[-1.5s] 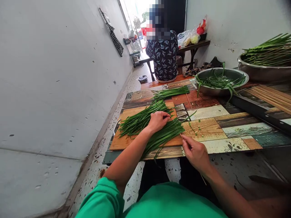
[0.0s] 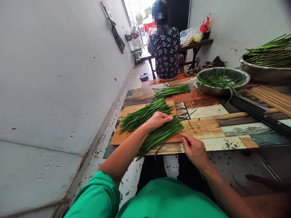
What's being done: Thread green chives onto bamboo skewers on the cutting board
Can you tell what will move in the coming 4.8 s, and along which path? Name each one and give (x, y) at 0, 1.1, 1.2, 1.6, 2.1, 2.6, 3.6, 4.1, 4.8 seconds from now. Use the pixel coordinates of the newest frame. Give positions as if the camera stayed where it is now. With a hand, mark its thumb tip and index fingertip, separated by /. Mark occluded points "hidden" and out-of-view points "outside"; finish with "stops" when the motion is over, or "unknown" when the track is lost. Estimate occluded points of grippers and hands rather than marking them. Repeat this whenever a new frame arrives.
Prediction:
left hand: (172, 117)/(172, 119) (170, 117)/(171, 117) (170, 117)/(171, 117) (171, 117)/(172, 117) (172, 119)/(174, 119) (170, 116)/(171, 116) (158, 95)/(161, 93) (169, 116)/(174, 111) (171, 115)/(173, 116)

